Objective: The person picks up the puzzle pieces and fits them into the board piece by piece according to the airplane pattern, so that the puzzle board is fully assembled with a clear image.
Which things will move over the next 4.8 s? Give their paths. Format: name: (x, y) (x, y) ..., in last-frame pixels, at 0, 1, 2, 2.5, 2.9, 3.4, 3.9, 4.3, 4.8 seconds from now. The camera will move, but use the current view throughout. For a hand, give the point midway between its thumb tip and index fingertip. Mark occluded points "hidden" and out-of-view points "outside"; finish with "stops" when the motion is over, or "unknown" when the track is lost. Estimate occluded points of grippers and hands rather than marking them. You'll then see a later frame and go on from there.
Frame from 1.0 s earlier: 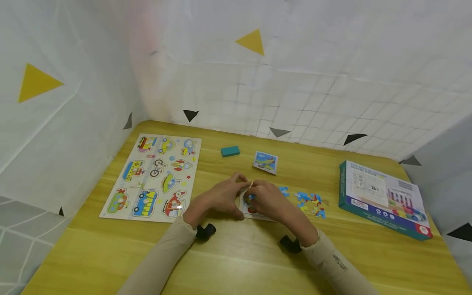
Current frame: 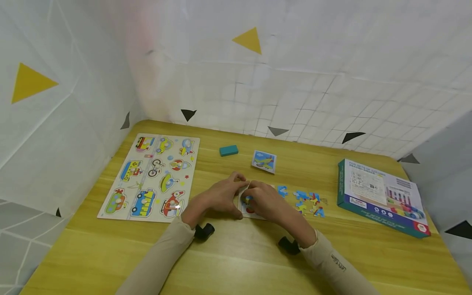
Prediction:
right hand: (251, 200) (251, 196) (278, 202) (289, 206) (295, 208) (301, 210) stops

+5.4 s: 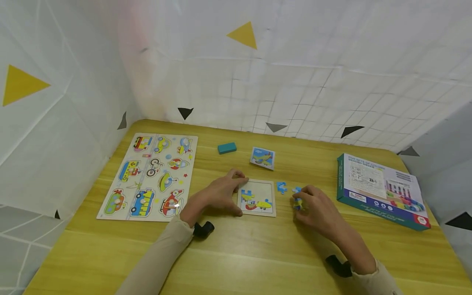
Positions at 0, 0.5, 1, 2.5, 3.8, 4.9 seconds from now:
mostly yellow jigsaw piece: (298, 202) (288, 200) (277, 198) (259, 196) (255, 195) (255, 196)
right hand: (299, 206) (288, 203) (279, 201) (262, 199) (257, 201) (257, 200)

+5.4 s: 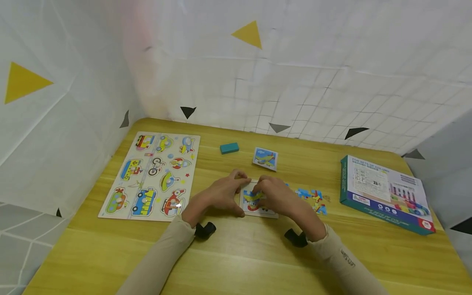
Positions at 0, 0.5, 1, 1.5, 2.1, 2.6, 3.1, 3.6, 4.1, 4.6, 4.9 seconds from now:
right hand: (259, 201) (260, 201) (265, 196) (279, 203) (304, 208) (318, 210) (320, 213) (321, 217) stops

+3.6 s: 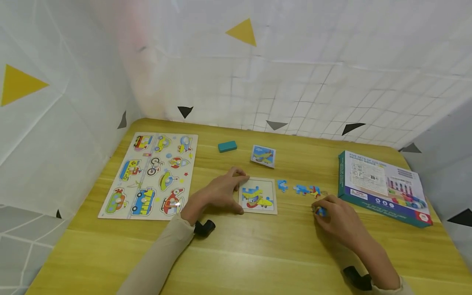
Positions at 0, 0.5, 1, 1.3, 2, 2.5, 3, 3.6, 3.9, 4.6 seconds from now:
blue and yellow jigsaw piece: (319, 211) (318, 211) (317, 211) (317, 211) (315, 211) (308, 206) (300, 204) (289, 199) (282, 198) (272, 195)
right hand: (319, 213) (318, 211) (318, 213) (318, 213) (317, 212) (311, 207) (302, 203) (291, 200) (283, 199) (275, 197)

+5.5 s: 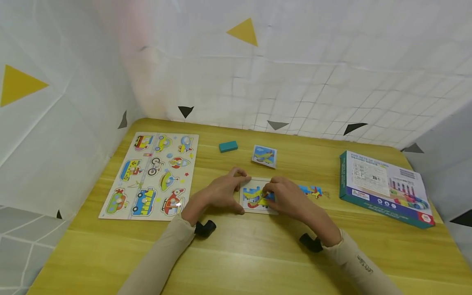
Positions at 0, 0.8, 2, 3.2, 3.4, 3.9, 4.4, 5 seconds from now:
blue corner jigsaw piece: hidden hidden (283, 186) (283, 183) (282, 182) (275, 183) (266, 185) (256, 185)
right hand: (270, 199) (269, 197) (287, 188) (283, 186) (283, 185) (276, 186) (267, 187) (257, 189)

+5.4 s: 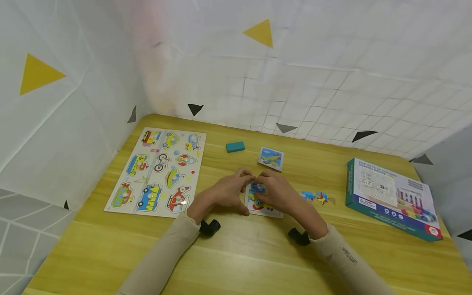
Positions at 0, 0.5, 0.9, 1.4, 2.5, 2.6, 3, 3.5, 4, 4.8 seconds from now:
right hand: (258, 190) (256, 190) (256, 189) (258, 188) (265, 189) (269, 190) (282, 192) (297, 196) (308, 197) (308, 197)

